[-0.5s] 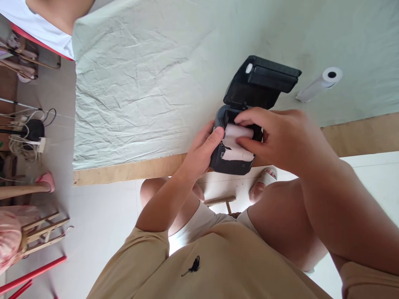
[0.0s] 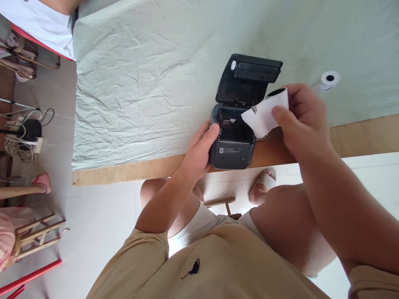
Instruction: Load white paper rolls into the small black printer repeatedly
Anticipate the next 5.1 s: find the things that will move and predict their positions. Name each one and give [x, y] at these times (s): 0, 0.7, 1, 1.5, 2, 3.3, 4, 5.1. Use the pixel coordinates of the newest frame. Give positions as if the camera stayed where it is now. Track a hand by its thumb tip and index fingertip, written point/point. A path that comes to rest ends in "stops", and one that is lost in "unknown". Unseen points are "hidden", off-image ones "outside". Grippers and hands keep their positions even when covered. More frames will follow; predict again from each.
thick white paper roll with narrow core: [325, 82] [325, 82] [325, 82] [309, 91] [246, 122] hidden hidden [249, 134]
left hand: [224, 115]/[229, 124] [225, 115]/[230, 123] [223, 115]/[229, 124] [223, 113]/[230, 122] [229, 121]/[230, 124] [235, 136]/[225, 117] [211, 113]/[223, 128] [226, 123]/[231, 129]
right hand: [267, 107]/[272, 100] [258, 116]/[269, 96] [316, 91]/[332, 62] [294, 107]/[307, 73] [249, 125]/[241, 127] [241, 138]/[272, 147] [239, 143]/[268, 144] [251, 142]/[249, 127]

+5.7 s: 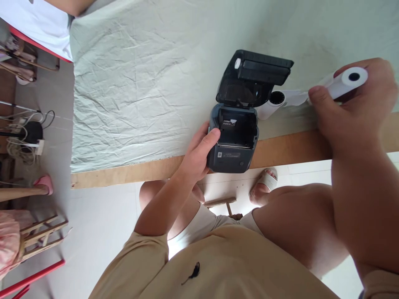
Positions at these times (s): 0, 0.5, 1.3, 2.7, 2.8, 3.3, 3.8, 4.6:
thin white paper roll with wide core: [271, 104] [271, 104] [271, 107] [247, 117] [239, 118] [231, 131] hidden hidden
thick white paper roll with narrow core: [340, 86] [338, 84] [333, 81] stops
left hand: [219, 122]/[228, 126] [220, 122]/[229, 124] [219, 121]/[229, 123] [229, 126]/[227, 125] [229, 125]/[227, 125] [236, 145]/[220, 114] [238, 150]/[219, 113] [204, 109]/[222, 122]
right hand: [298, 89]/[322, 82] [288, 108]/[302, 81] [262, 120]/[261, 100] [247, 124]/[246, 125] [244, 121]/[240, 128] [249, 138]/[246, 138] [251, 133]/[249, 101] [242, 140]/[242, 102]

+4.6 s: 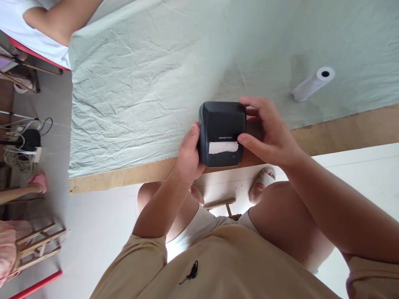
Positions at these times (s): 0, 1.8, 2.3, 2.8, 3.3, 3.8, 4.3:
thin white paper roll with wide core: hidden [279, 97] [265, 103] [261, 104] stops
thick white paper roll with narrow core: [314, 84] [314, 84] [314, 84] [315, 82] [314, 78] [223, 124] [226, 136]
left hand: [197, 112]/[215, 124] [212, 118]/[223, 123] [213, 119]/[223, 126] [215, 120]/[223, 126] [215, 120]/[223, 124] [215, 119]/[223, 127] [233, 149]/[216, 114]
right hand: [234, 139]/[232, 104] [264, 100]/[266, 93] [250, 112]/[259, 95] [295, 87]/[317, 64] [283, 94]/[326, 47] [237, 121]/[237, 133] [251, 121]/[264, 78]

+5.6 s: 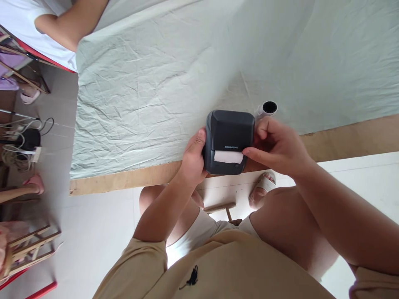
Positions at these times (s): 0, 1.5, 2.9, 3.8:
thin white paper roll with wide core: [266, 111] [266, 111] [281, 109] [232, 136]
thick white paper roll with narrow core: hidden [323, 95] hidden [303, 99]
left hand: [209, 118]/[218, 137] [214, 121]/[226, 133] [213, 123]/[226, 133] [222, 131]/[224, 128]
right hand: [238, 150]/[266, 143] [286, 97]/[311, 99] [262, 121]/[280, 90] [234, 137]/[233, 146]

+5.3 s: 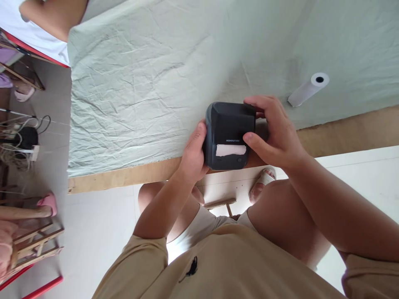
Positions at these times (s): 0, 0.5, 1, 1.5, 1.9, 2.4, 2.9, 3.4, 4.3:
thin white paper roll with wide core: hidden hidden [232, 130] [310, 87] [278, 106] [267, 108] stops
thick white paper roll with narrow core: [309, 90] [309, 90] [309, 90] [309, 90] [309, 90] [309, 88] [319, 89] [236, 122] hidden
left hand: [205, 112]/[222, 118] [207, 109]/[215, 132] [208, 111]/[225, 127] [208, 111]/[219, 127] [209, 111]/[221, 126] [210, 111]/[220, 126] [218, 117]/[221, 121] [222, 121]/[222, 124] [238, 147]/[219, 128]
right hand: [240, 137]/[238, 104] [235, 141]/[242, 115] [244, 120]/[239, 125] [279, 103]/[280, 90] [256, 115]/[266, 100] [293, 99]/[305, 69] [293, 107]/[312, 63] [243, 121]/[234, 129] [259, 132]/[270, 131]

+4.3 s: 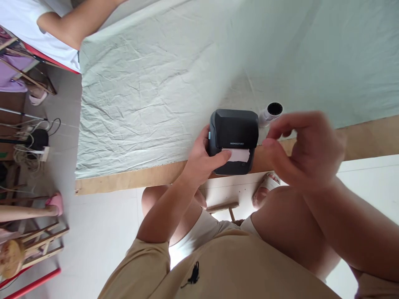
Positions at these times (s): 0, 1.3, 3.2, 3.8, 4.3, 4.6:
thin white paper roll with wide core: [270, 114] [270, 114] [270, 114] [270, 114] [267, 116] [267, 122]
thick white paper roll with narrow core: hidden hidden [329, 94] [315, 100] stops
left hand: [241, 153]/[223, 133] [222, 125]/[224, 125] [213, 121]/[225, 127] [216, 122]/[223, 134] [218, 123]/[225, 130] [214, 125]/[224, 128]
right hand: [263, 138]/[273, 138] [240, 140]/[267, 151] [297, 103]/[306, 87] [281, 133]/[274, 117] [263, 133]/[259, 108] [268, 132]/[257, 108]

